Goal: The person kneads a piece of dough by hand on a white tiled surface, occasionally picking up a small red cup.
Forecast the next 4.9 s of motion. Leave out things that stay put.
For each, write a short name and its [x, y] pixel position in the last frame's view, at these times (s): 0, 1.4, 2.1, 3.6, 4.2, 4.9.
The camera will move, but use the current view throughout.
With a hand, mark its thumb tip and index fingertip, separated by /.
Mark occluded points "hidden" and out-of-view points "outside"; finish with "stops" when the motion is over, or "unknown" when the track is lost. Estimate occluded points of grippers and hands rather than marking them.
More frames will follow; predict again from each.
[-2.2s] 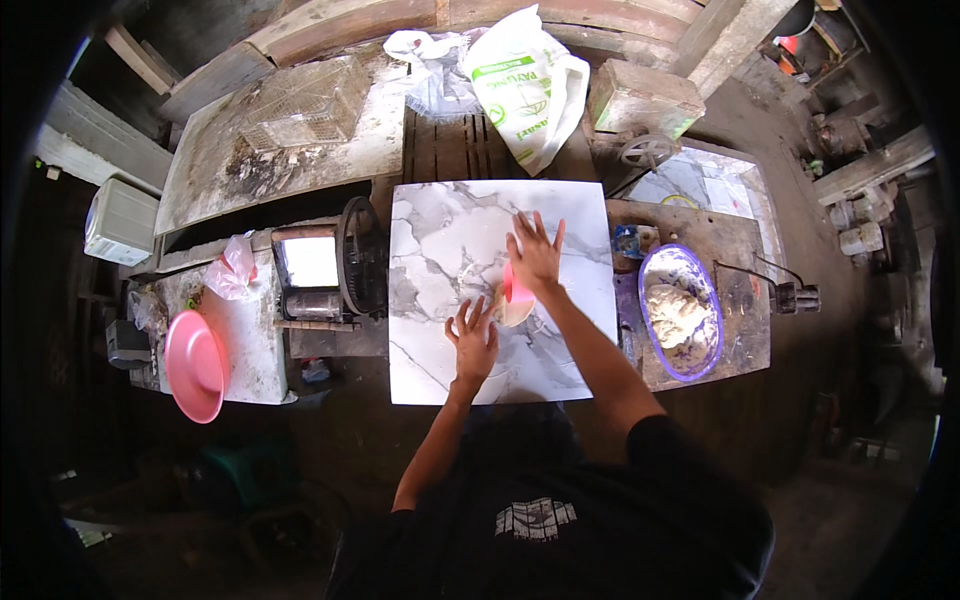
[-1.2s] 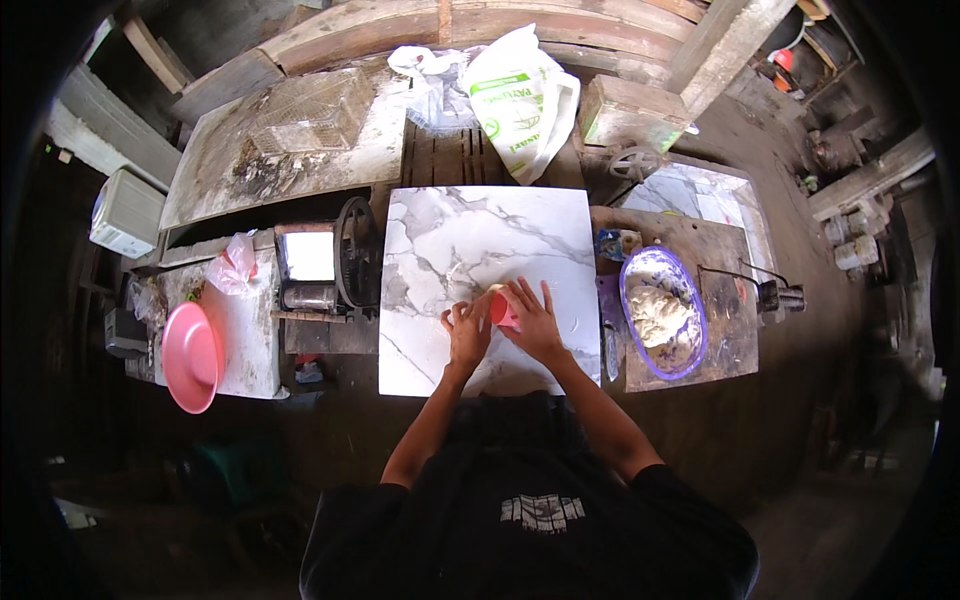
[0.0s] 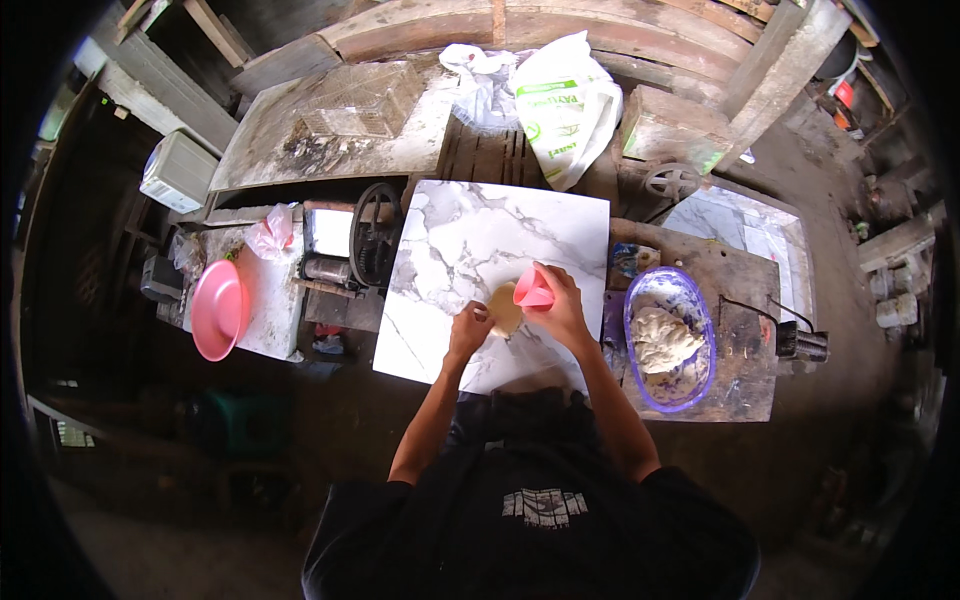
small red cup: [534, 288] [520, 288] [515, 311] [531, 329] [539, 320] [552, 311]
left hand: [493, 321]/[483, 313] [483, 343]/[488, 336] [499, 336]/[504, 327] [502, 325]/[507, 315] [515, 328]/[519, 320] [506, 328]/[504, 310]
right hand: [528, 313]/[538, 271] [517, 287]/[523, 276] [514, 309]/[522, 314] [516, 288]/[524, 295] [540, 346]/[541, 326] [508, 287]/[511, 287]

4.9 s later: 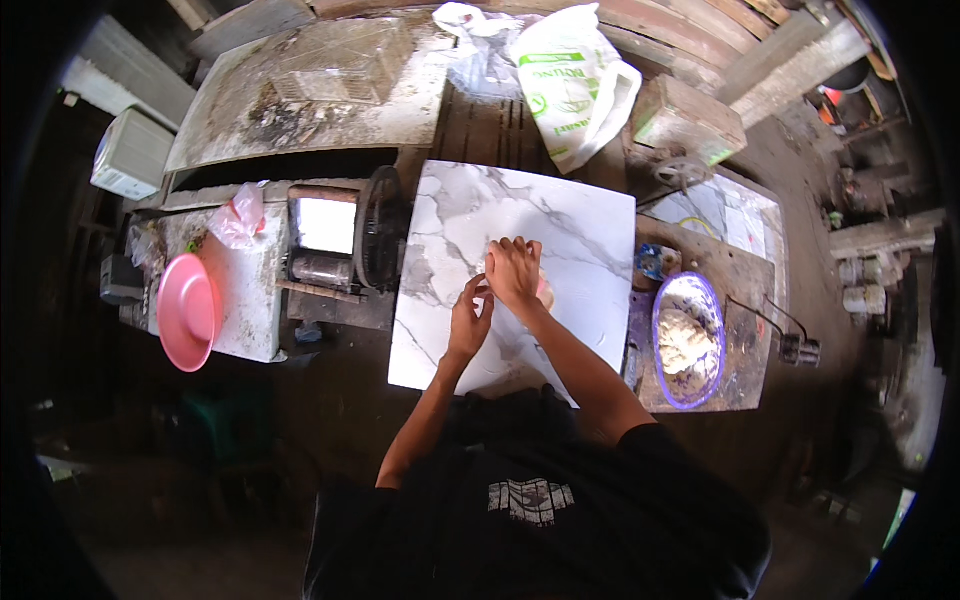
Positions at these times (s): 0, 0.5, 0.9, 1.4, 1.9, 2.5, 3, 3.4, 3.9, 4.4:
small red cup: [537, 283] [516, 270] [532, 275] [543, 265] [512, 298] [511, 303] [513, 295] [518, 291] [504, 324] [512, 319]
left hand: [491, 302]/[489, 283] [480, 291]/[481, 278] [500, 295]/[501, 277] [499, 288]/[504, 271] [482, 303]/[484, 292] [511, 307]/[509, 281] [503, 324]/[506, 310] [513, 283]/[515, 271] [502, 265]/[496, 245] [506, 269]/[501, 247]
right hand: [492, 259]/[494, 258] [522, 259]/[520, 253] [522, 294]/[532, 267] [549, 265]/[555, 258] [508, 280]/[514, 288] [521, 251]/[522, 236] [519, 282]/[513, 267] [528, 283]/[532, 266] [521, 264]/[534, 245] [528, 265]/[535, 245]

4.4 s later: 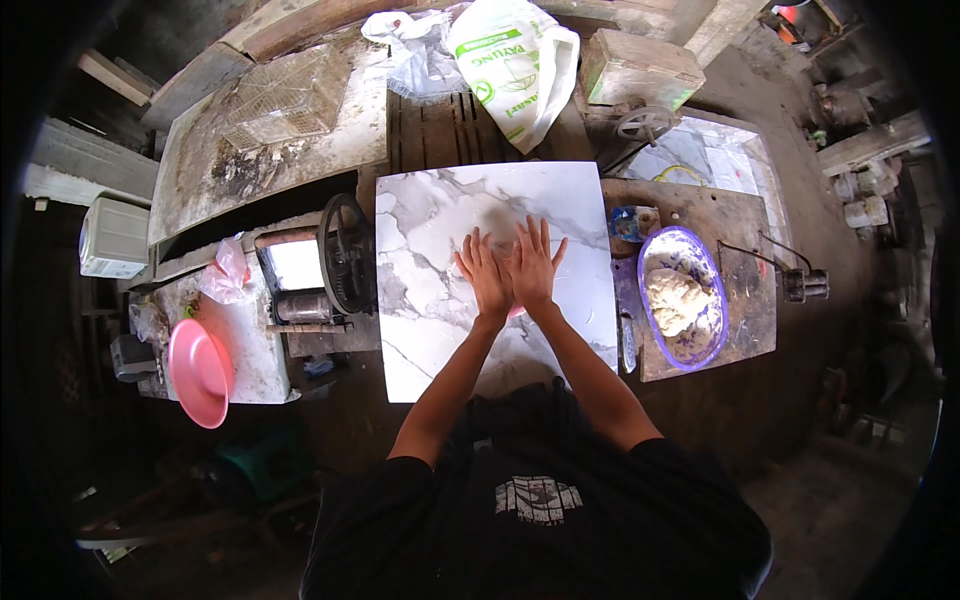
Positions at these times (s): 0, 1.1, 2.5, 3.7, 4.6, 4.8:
small red cup: [514, 307] [501, 299] [491, 268] [449, 250] [450, 255] [478, 246]
small flattened piece of dough: hidden hidden [524, 282] [510, 278] [497, 286] [504, 299]
left hand: [497, 260]/[487, 239] [486, 254]/[464, 221] [493, 293]/[498, 256] [460, 269]/[448, 249] [465, 274]/[448, 254] [491, 270]/[465, 240]
right hand: [519, 251]/[521, 229] [505, 249]/[516, 218] [510, 259]/[519, 256] [517, 241]/[520, 224] [494, 286]/[500, 256] [515, 254]/[518, 232]

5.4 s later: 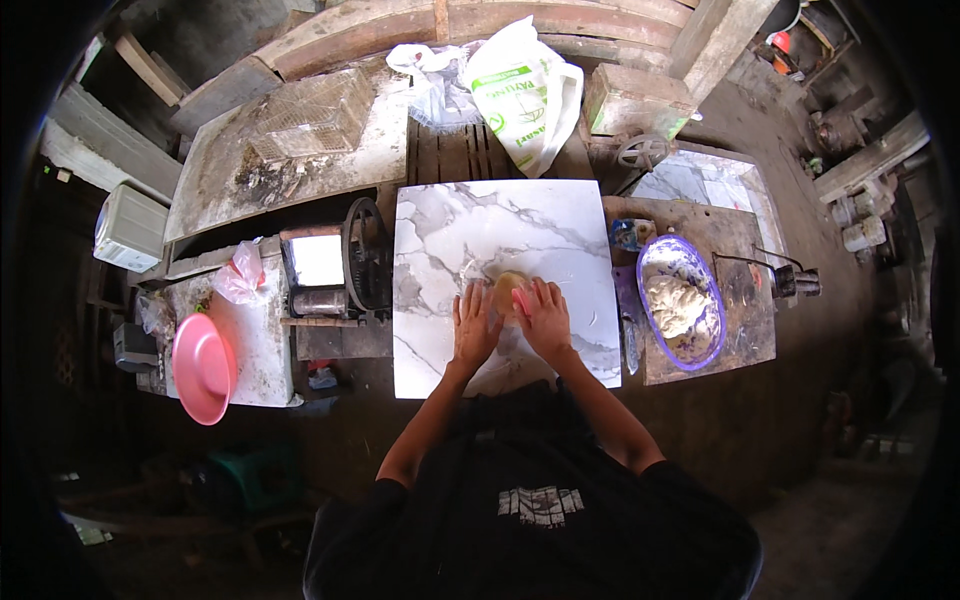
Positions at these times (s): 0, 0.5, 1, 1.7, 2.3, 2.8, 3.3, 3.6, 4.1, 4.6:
small red cup: [523, 301] [515, 285] [537, 309] [508, 287] [531, 323] [535, 307] [509, 316] [511, 312] [514, 305] [516, 299]
left hand: [502, 324]/[492, 292] [513, 342]/[506, 311] [512, 338]/[502, 300] [523, 345]/[503, 301] [516, 352]/[510, 313] [508, 352]/[500, 323] [488, 343]/[482, 315] [479, 348]/[472, 322] [508, 346]/[499, 322] [520, 340]/[509, 309]
right hand: [518, 315]/[523, 292] [512, 279]/[519, 281] [529, 324]/[532, 310] [502, 266]/[514, 268] [523, 322]/[532, 317] [518, 262]/[531, 278] [505, 308]/[514, 318] [481, 309]/[490, 314] [495, 297]/[504, 300] [500, 265]/[513, 268]

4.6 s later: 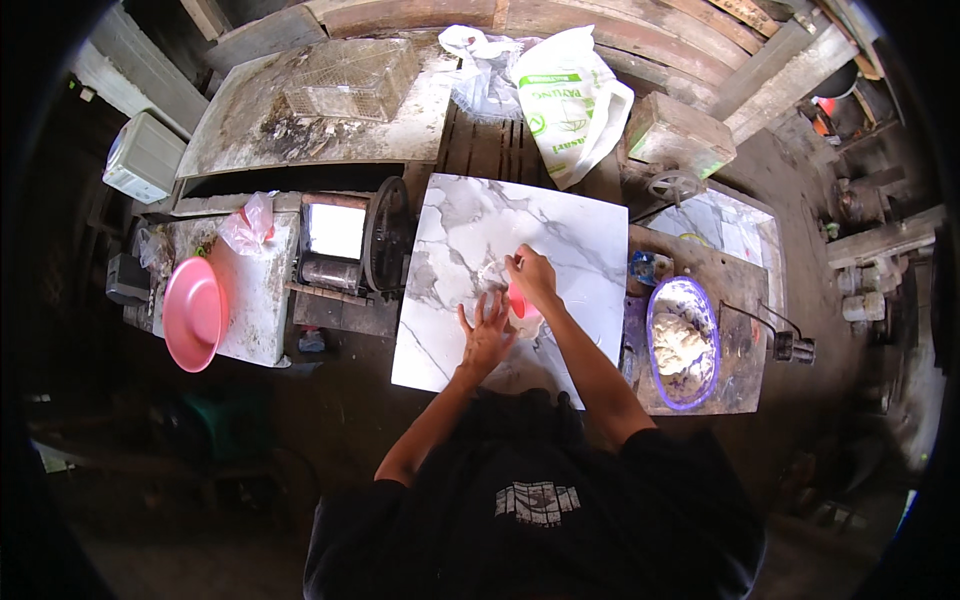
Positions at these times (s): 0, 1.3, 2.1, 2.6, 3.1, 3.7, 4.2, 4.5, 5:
small red cup: [518, 298] [532, 294] [519, 294] [504, 334] [517, 290] [521, 293] [525, 296] [524, 292] [521, 285]
left hand: [513, 339]/[509, 307] [500, 340]/[502, 316] [495, 333]/[498, 315] [479, 336]/[480, 317] [478, 322]/[478, 304] [480, 336]/[481, 319] [485, 331]/[486, 313] [493, 332]/[495, 314] [498, 330]/[500, 313]
right hand: [509, 263]/[520, 268] [527, 268]/[536, 269] [504, 258]/[516, 252] [491, 299]/[499, 293] [508, 255]/[519, 250] [483, 282]/[488, 272] [529, 264]/[536, 258] [502, 284]/[507, 276] [512, 245]/[520, 243]

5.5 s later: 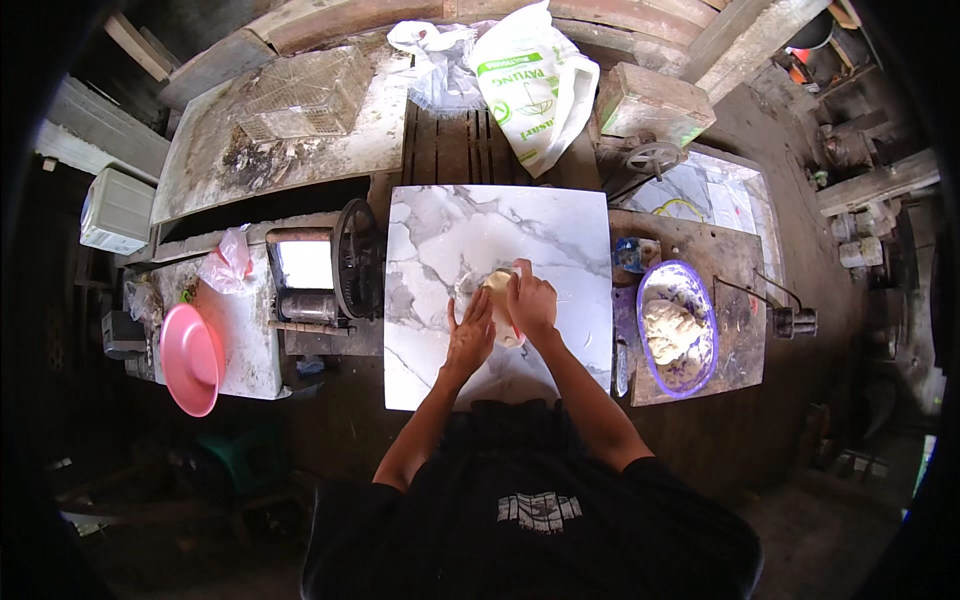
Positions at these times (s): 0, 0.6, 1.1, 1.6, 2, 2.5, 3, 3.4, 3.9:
small red cup: [514, 315] [530, 283] [530, 285] [531, 286] [515, 298] [525, 282] [509, 301] [523, 277] [509, 309]
left hand: [491, 329]/[492, 302] [509, 334]/[490, 294] [497, 355]/[477, 317] [492, 320]/[481, 289] [498, 333]/[493, 310] [493, 328]/[489, 304] [490, 334]/[486, 315] [489, 317]/[486, 297] [477, 331]/[474, 312]
right hand: [514, 283]/[518, 273] [536, 249]/[541, 245] [493, 276]/[498, 269] [547, 251]/[547, 247] [495, 252]/[498, 244] [528, 242]/[530, 238] [489, 244]/[495, 244] [528, 238]/[530, 236] [479, 252]/[487, 252]

